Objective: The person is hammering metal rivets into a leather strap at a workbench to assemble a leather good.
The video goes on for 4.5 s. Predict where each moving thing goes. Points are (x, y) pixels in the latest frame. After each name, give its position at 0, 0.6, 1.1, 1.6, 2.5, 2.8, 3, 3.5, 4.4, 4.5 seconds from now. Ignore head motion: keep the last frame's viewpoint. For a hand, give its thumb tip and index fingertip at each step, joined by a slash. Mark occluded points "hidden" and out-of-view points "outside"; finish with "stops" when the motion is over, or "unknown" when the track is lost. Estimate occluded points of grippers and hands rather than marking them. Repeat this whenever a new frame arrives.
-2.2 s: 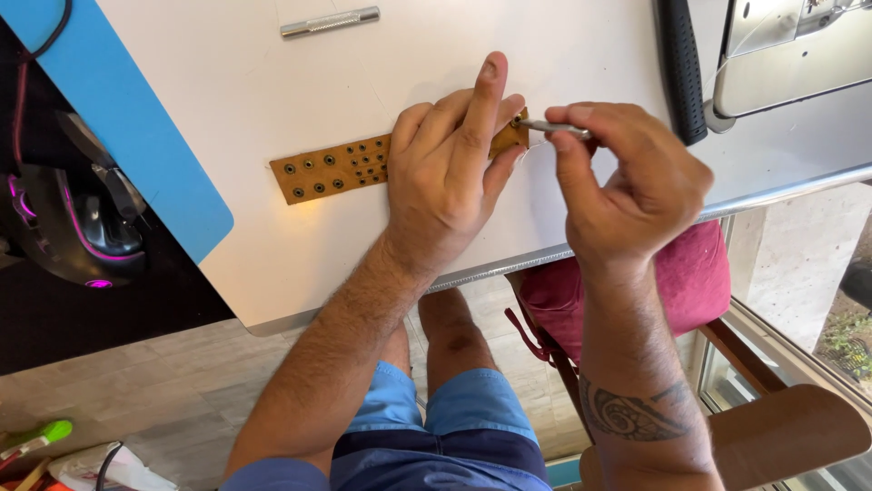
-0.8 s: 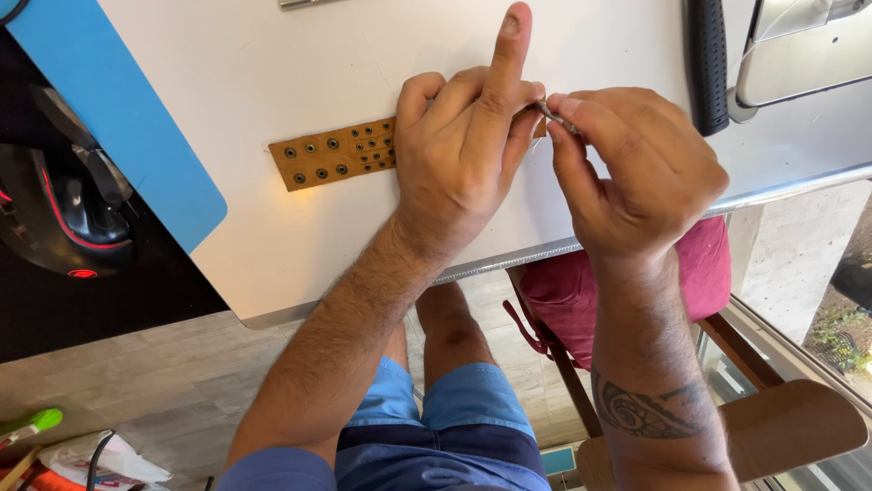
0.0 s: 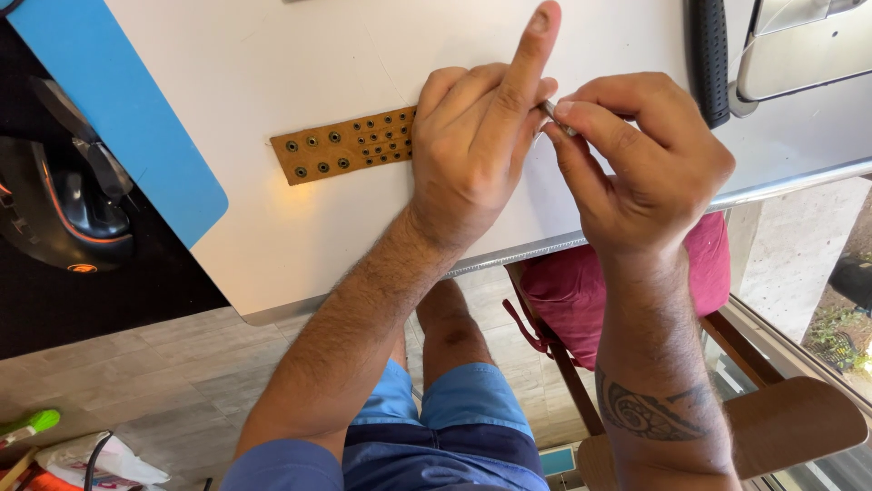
yellow and black mallet: (710, 55) (710, 55) (710, 55) (710, 55) (635, 240) (616, 229) (667, 240) outside (783, 289) (635, 203)
left hand: (552, 76)/(538, 28) (546, 73)/(541, 23) (556, 92)/(555, 85) (579, 90)/(554, 91) (571, 94)/(547, 97) (551, 80)/(540, 113) (569, 92)/(539, 116) (581, 97)/(548, 105) (578, 93)/(545, 110) (564, 96)/(545, 109)
right hand: (553, 102)/(560, 111) (554, 97)/(556, 108) (553, 95)/(561, 98) (680, 68)/(716, 8) (614, 300)/(657, 276) (620, 294)/(644, 262) (639, 306)/(689, 287) (701, 393)/(817, 443) (684, 347)/(764, 358) (619, 294)/(644, 252)

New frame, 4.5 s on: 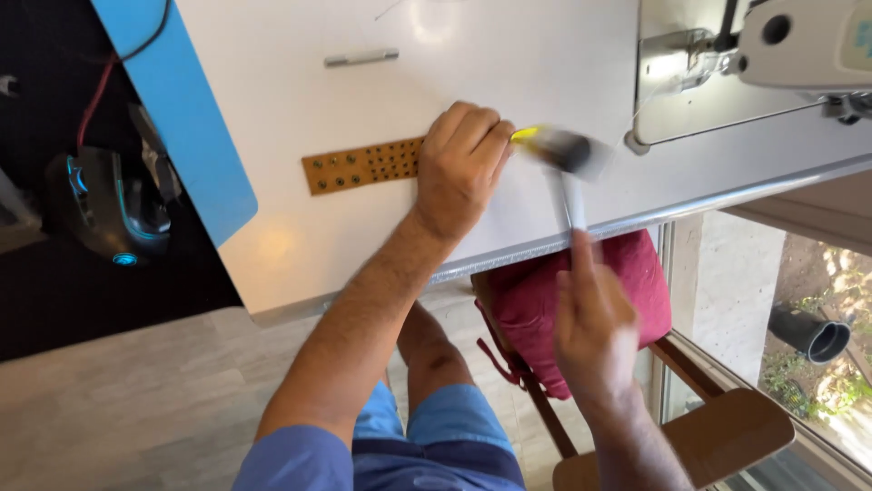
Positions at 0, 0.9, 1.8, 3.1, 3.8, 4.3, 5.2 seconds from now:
tan studded leather strap: (406, 158) (405, 155) (469, 157) (440, 144) (449, 146) (431, 144) (416, 146)
steel rivet setter punch: (513, 140) (491, 136) (461, 116) (501, 200) (488, 205) (483, 194) (487, 186)
yellow and black mallet: (571, 202) (570, 102) stops
left hand: (517, 126)/(505, 136) (519, 134)/(505, 121) (460, 114)/(479, 114) (507, 177)/(512, 188) (507, 180)/(504, 188) (507, 181)/(499, 192) (505, 167)/(503, 179)
right hand: (568, 276)/(581, 238) (495, 139)/(505, 118) (502, 165)/(513, 142) (502, 194)/(512, 182) (507, 198)/(528, 169) (517, 184)/(514, 186) (505, 181)/(511, 182)

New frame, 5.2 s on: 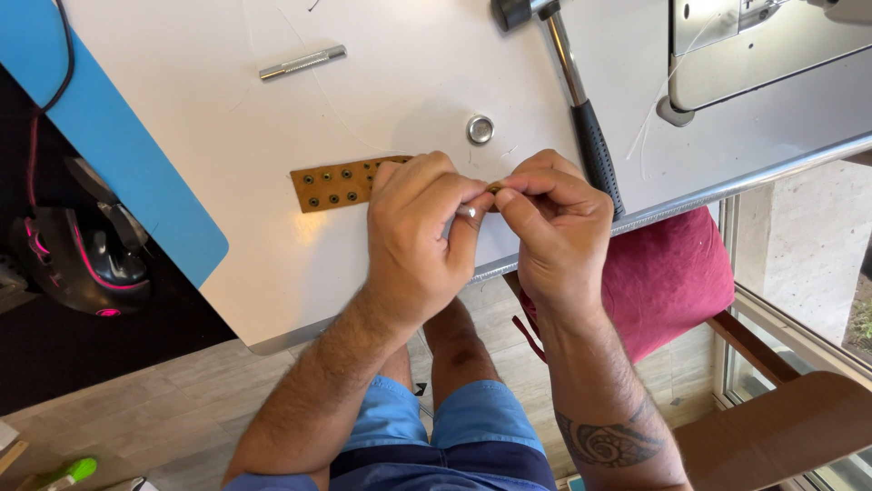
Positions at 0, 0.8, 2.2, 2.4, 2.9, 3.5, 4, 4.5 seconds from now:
tan studded leather strap: (379, 168) (385, 157) (370, 177) (367, 176) (357, 184) (352, 187) (354, 181) (358, 181)
steel rivet setter punch: (466, 211) (445, 157) (492, 143) (492, 143) (493, 145) (489, 152) (487, 144) (469, 144)
yellow and black mallet: (574, 82) (574, 82) (574, 82) (574, 82) (688, 205) (615, 242) (663, 193) (560, 76)
left hand: (487, 186)/(486, 200) (427, 140)/(450, 116) (491, 135)/(501, 119) (487, 134)/(496, 121) (487, 136)/(494, 126) (477, 137)/(486, 136) (482, 139)/(491, 126) (476, 130)/(481, 116)
right hand: (498, 192)/(505, 192) (492, 141)/(493, 126) (491, 135)/(496, 128) (578, 144)/(608, 121) (624, 273)/(633, 228) (612, 314)/(624, 288) (630, 269)/(666, 231) (531, 140)/(543, 111)

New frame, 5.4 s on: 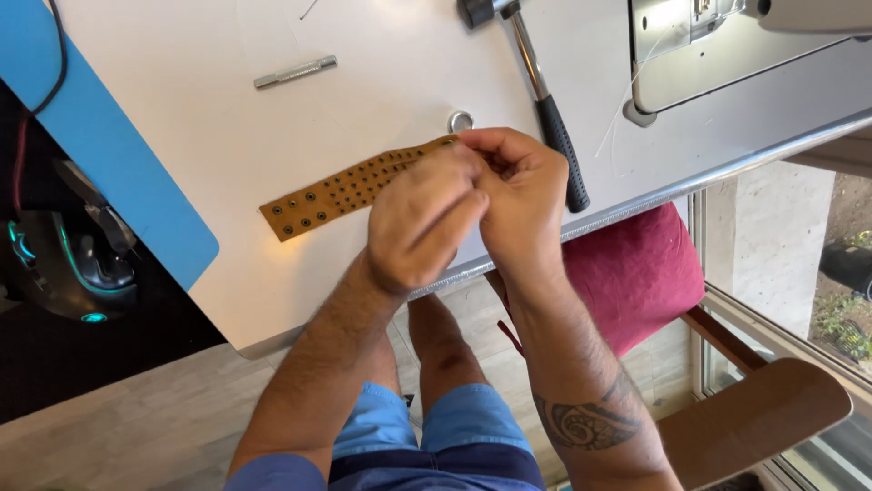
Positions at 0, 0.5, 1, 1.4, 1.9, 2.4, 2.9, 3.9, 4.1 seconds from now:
tan studded leather strap: (371, 180) (320, 205) (320, 195) (320, 188) (303, 203) (417, 181) (376, 187) (409, 241) (413, 251)
steel rivet setter punch: (436, 157) (424, 166) (429, 175) (423, 174) (414, 173) (350, 185) (265, 222) hidden hidden
left hand: (483, 194)/(498, 195) (451, 151)/(461, 139) (449, 154)/(461, 160) (444, 153)/(457, 153) (439, 160)/(439, 171) (366, 155)/(378, 134) (302, 205)/(273, 195) (417, 284)/(428, 294) (425, 296)/(438, 305)
right hand: (458, 144)/(456, 138) (463, 166)/(466, 151) (454, 168)/(462, 166) (444, 168)/(445, 154) (450, 177)/(442, 184) (465, 173)/(458, 167) (479, 175)/(483, 166) (437, 269)/(437, 259) (440, 270)/(438, 261)

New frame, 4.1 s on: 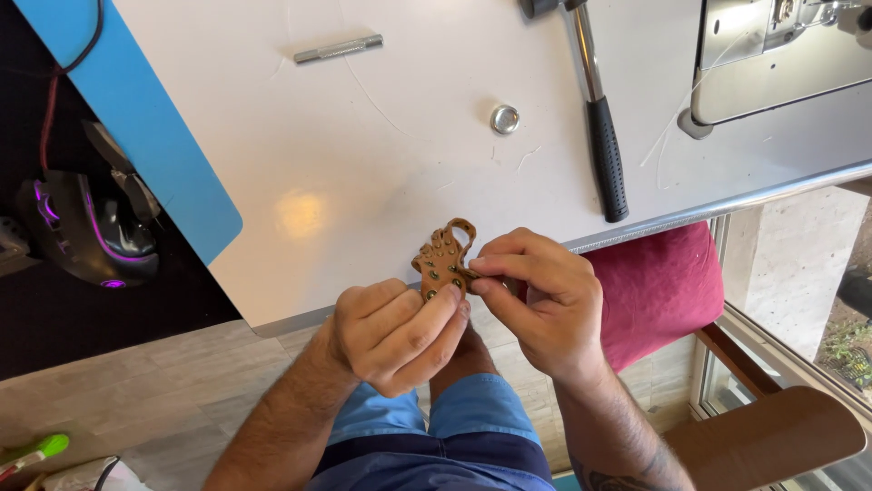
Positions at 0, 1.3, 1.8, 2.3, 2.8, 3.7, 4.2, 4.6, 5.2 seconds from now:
tan studded leather strap: (446, 254) (468, 280) (459, 209) (447, 211) (354, 262) (375, 242) stops
steel rivet setter punch: hidden hidden hidden hidden (459, 278) (390, 157) (300, 180) hidden hidden
left hand: (455, 302)/(465, 311) (446, 339)/(460, 340) (443, 282)/(411, 264) (493, 256)/(503, 251) (480, 240)/(487, 247) (435, 161)/(407, 118) (335, 166)/(328, 162) (338, 187)/(323, 156) (319, 143)/(323, 135)
right hand: (470, 275)/(470, 266) (529, 250)/(529, 240) (522, 263)/(536, 269) (503, 271)/(521, 256) (491, 253)/(497, 255) (510, 259)/(516, 238) (486, 347)/(487, 334) (466, 450)/(468, 433) outside

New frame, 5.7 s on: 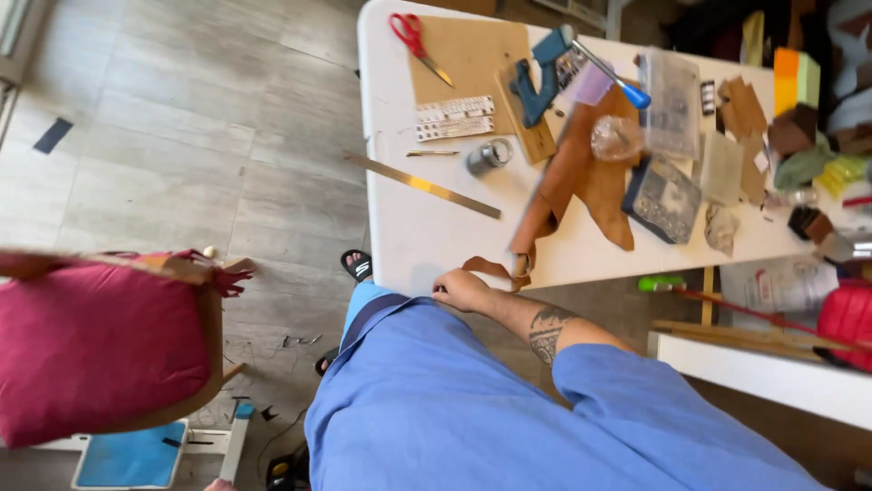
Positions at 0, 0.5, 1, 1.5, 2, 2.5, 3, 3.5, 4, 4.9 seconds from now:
right hand: (433, 296)/(435, 294) (475, 317)/(474, 318) (550, 409)/(545, 407) (649, 236)/(647, 234) (650, 125)/(653, 119) (625, 105)/(623, 98) (649, 105)/(648, 100) (647, 119)/(641, 114) (624, 135)/(622, 130) (634, 130)/(632, 134)

